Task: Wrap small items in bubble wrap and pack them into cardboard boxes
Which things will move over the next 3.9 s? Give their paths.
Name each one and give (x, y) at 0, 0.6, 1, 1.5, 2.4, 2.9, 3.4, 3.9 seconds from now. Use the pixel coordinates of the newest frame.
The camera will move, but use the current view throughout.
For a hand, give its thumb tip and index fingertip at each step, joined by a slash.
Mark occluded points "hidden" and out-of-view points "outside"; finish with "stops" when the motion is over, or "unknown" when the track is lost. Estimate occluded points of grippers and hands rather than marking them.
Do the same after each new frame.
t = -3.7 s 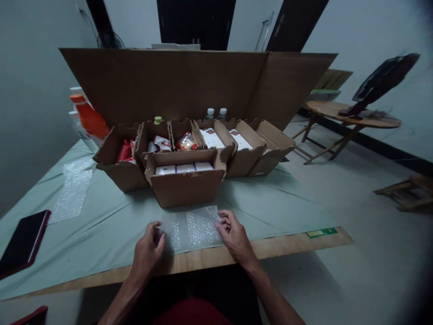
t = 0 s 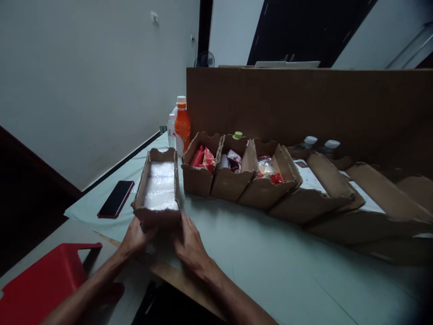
cardboard box of white cartons: (159, 191) (173, 160) stops
bubble wrap sheet: (161, 187) (177, 150) (177, 154) stops
bunch of bubble wrap pieces: hidden hidden hidden hidden hidden hidden outside (256, 263)
left hand: (154, 225)/(151, 215) (167, 180)/(168, 170) (166, 217)/(168, 207) (193, 242)/(194, 232) (221, 242)/(222, 235) (223, 242)/(225, 236) (224, 240)/(224, 234) (261, 255)/(248, 243)
right hand: (172, 233)/(175, 205) (179, 220)/(179, 202) (170, 230)/(166, 219) outside/(193, 321) outside/(428, 244) unknown

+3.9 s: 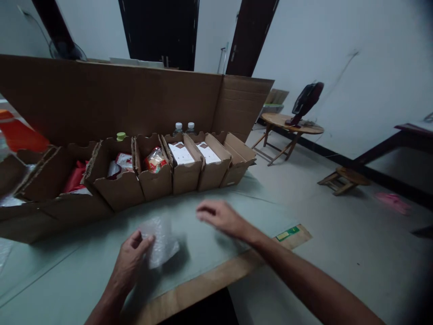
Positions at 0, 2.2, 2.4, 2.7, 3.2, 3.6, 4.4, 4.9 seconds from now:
bunch of bubble wrap pieces: (160, 241) (134, 237) (131, 236) (123, 235) (109, 245) (104, 249) (74, 258) (67, 258)
folded bubble wrap piece: hidden hidden (179, 156) (125, 230) hidden hidden hidden hidden
folded bubble wrap piece: hidden (110, 168) (110, 168) (110, 168) (110, 168) (110, 168) (110, 163) (102, 155)
left hand: (156, 233)/(156, 228) (129, 234)/(129, 232) (126, 233)/(127, 229) (117, 236)/(127, 230) (102, 244)/(106, 242) (96, 246)/(101, 244) (57, 261)/(69, 257) (48, 260)/(71, 245)

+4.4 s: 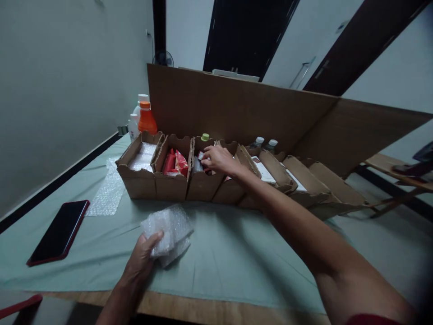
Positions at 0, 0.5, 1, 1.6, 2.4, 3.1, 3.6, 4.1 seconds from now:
bubble wrap sheet: (143, 157) (143, 157) (143, 157) (143, 157) (136, 155) (66, 137) (86, 164) hidden
bunch of bubble wrap pieces: (168, 232) (167, 230) (151, 232) (152, 230) (143, 226) outside (84, 192) (103, 190)
folded bubble wrap piece: (199, 162) (210, 156) hidden hidden hidden hidden hidden hidden
left hand: (163, 230)/(162, 229) (159, 227)/(161, 219) (139, 235)/(141, 229) (136, 233)/(139, 226) (125, 231)/(127, 226) outside (37, 199)/(56, 191) (89, 193)/(63, 188)
right hand: (203, 162)/(203, 165) (207, 171)/(210, 167) (183, 172)/(176, 174) (167, 157)/(166, 152) (142, 163)/(140, 159) (72, 161)/(69, 162) (88, 141)/(86, 145) (101, 193)/(98, 185)

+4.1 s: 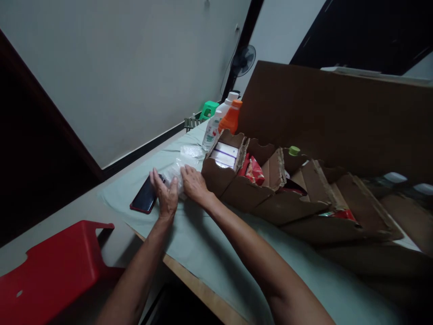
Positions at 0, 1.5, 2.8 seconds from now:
left hand: (177, 177)/(160, 165) (156, 194)/(151, 176) (264, 269)/(264, 253)
right hand: (183, 180)/(180, 171) (187, 214)/(184, 201) outside

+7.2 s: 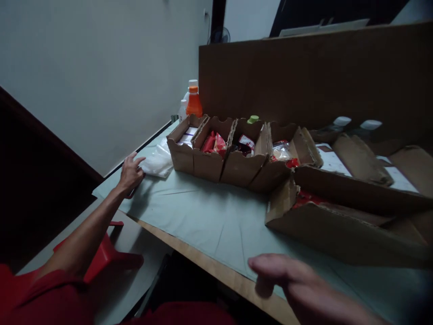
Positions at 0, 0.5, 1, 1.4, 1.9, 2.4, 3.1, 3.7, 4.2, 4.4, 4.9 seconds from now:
short bubble wrap sheet: (150, 163) (149, 150) (151, 150) (206, 227) (205, 229) (159, 237) (144, 221) (135, 206) (159, 159) (162, 161) (160, 166)
long bubble wrap strip: hidden hidden hidden hidden hidden hidden (172, 178) (180, 191) (192, 195) (192, 193) (206, 244)
left hand: (142, 169)/(146, 160) (145, 147)/(148, 147) (140, 140)/(140, 139) (212, 248)/(219, 230) (195, 223)/(204, 197) (151, 213)/(161, 200) (132, 205)/(137, 200) (127, 189)/(130, 186) (156, 147)/(154, 141) (161, 168)/(161, 160) (218, 221)/(218, 216)

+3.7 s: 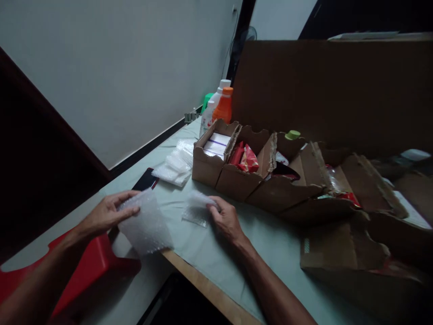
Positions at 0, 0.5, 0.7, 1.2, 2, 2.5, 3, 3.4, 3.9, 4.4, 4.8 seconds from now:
cardboard box of red snack packets: (369, 266) (369, 266) (369, 266) (369, 266) (369, 266) (369, 266) (369, 266) (367, 274) (423, 299) stops
short bubble wrap sheet: (146, 223) (175, 164) (179, 168) (176, 173) stops
long bubble wrap strip: (199, 208) (212, 215) (214, 213) (236, 292) (255, 292) (308, 320) (291, 311) (291, 311) (286, 306) (287, 302) (278, 302)
left hand: (141, 205)/(143, 197) (176, 151)/(173, 144) (179, 178)/(179, 168) (256, 268)/(246, 249) (233, 271)/(233, 247) (255, 279)/(269, 270) (285, 291)/(295, 274) (334, 305)/(326, 266) (284, 311)/(298, 298) (249, 282)/(252, 270) (218, 259)/(214, 260)
right hand: (208, 204)/(203, 200) (225, 214)/(226, 204) (233, 210)/(227, 206) (279, 274)/(259, 263) (338, 319)/(324, 313) outside outside outside outside outside outside

